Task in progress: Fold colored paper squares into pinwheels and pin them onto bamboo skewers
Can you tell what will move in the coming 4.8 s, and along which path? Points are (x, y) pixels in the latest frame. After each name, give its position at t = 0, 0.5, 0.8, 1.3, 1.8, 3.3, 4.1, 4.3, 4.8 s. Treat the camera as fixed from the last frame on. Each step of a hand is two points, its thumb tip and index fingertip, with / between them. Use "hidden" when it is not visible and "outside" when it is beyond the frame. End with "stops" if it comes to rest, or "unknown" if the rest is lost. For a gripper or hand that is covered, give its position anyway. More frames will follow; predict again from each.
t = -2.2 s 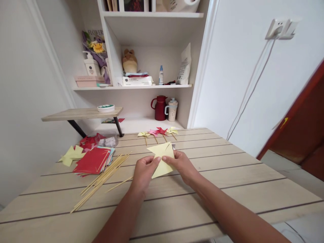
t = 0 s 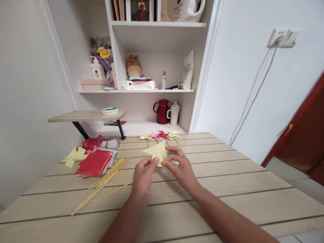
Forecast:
yellow paper pinwheel: (158, 153) (159, 153) (159, 153) (160, 155) (163, 161) (158, 160) (158, 156) stops
right hand: (162, 161)/(164, 165) (163, 161)/(165, 165) (163, 161)/(165, 166) (165, 160)/(169, 144) (167, 160)/(165, 160) (167, 157)/(166, 151) (161, 163)/(161, 167) (162, 161)/(163, 166) (163, 161)/(166, 166)

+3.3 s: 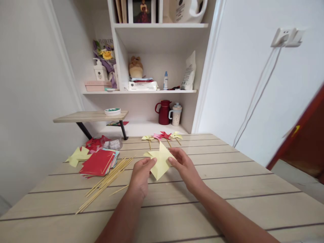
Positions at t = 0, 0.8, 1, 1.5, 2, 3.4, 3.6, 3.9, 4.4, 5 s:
yellow paper pinwheel: (160, 161) (160, 157) (161, 156) (162, 156) (162, 156) (169, 156) (169, 155) (165, 158) (159, 161) (156, 159)
left hand: (159, 159)/(159, 160) (158, 157)/(158, 159) (160, 158)/(159, 158) (161, 158)/(160, 159) (162, 158)/(161, 159) (160, 156)/(149, 144) (164, 158)/(160, 152) (168, 161)/(166, 157) (159, 158)/(158, 157) (155, 157)/(155, 155)
right hand: (169, 158)/(168, 152) (164, 164)/(163, 168) (164, 162)/(165, 167) (165, 162)/(168, 167) (166, 162)/(169, 167) (172, 156)/(175, 162) (173, 155)/(175, 160) (168, 159)/(169, 163) (172, 154)/(169, 150) (165, 165)/(161, 166)

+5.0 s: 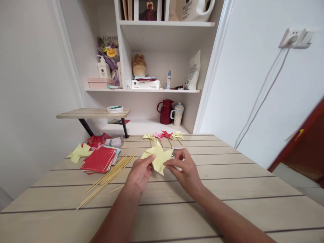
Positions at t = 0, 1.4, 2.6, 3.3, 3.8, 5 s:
yellow paper pinwheel: (158, 157) (164, 157) (167, 159) (168, 162) (167, 163) (148, 152)
left hand: (157, 155)/(157, 154) (165, 158)/(163, 156) (169, 160)/(167, 157) (163, 163)/(166, 158) (164, 165)/(169, 166) (150, 154)/(146, 153)
right hand: (167, 164)/(163, 165) (167, 161)/(169, 164) (169, 163)/(172, 166) (171, 164)/(173, 166) (169, 165)/(170, 167) (174, 162)/(172, 162)

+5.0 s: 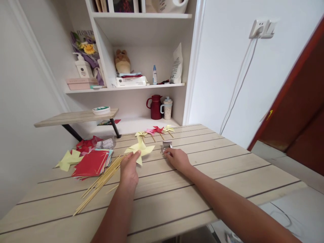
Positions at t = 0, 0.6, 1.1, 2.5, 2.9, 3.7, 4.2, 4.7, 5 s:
right hand: (166, 155)/(164, 155) (167, 153)/(165, 155) (162, 149)/(164, 154) (162, 152)/(161, 155) (162, 154)/(161, 156) (169, 146)/(169, 151) (162, 154)/(162, 155) (168, 159)/(164, 158) (164, 152)/(162, 153)

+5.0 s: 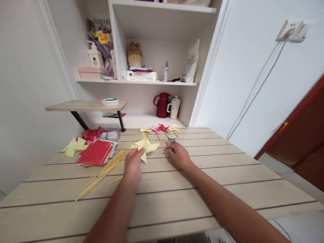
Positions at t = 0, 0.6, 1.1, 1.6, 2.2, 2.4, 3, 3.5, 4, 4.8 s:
right hand: (168, 151)/(166, 151) (164, 153)/(162, 153) (163, 153)/(162, 154) (163, 154)/(161, 155) (163, 154)/(160, 154) (163, 154)/(160, 155) (162, 155)/(159, 154) (162, 155)/(161, 155) stops

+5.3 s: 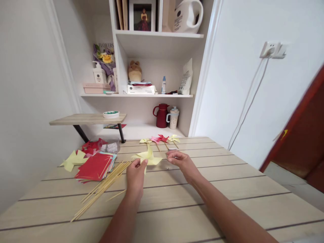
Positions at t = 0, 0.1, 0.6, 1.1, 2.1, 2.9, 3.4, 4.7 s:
yellow paper pinwheel: (148, 158) (151, 158) (158, 158) (159, 157) (161, 156) (159, 156) (160, 156) (162, 160)
small metal pin: (167, 158) (167, 159) (163, 164) (163, 163) hidden hidden hidden hidden
left hand: (149, 159)/(147, 164) (150, 159)/(147, 164) (157, 161)/(155, 162) (158, 162)/(157, 164) (158, 162)/(159, 164) (158, 161)/(158, 161) stops
right hand: (168, 158)/(169, 160) (168, 160)/(169, 162) (163, 165)/(163, 167) (164, 163)/(165, 165) (164, 162)/(164, 165) (163, 161)/(165, 163) (162, 162)/(162, 150) (162, 163)/(161, 159)

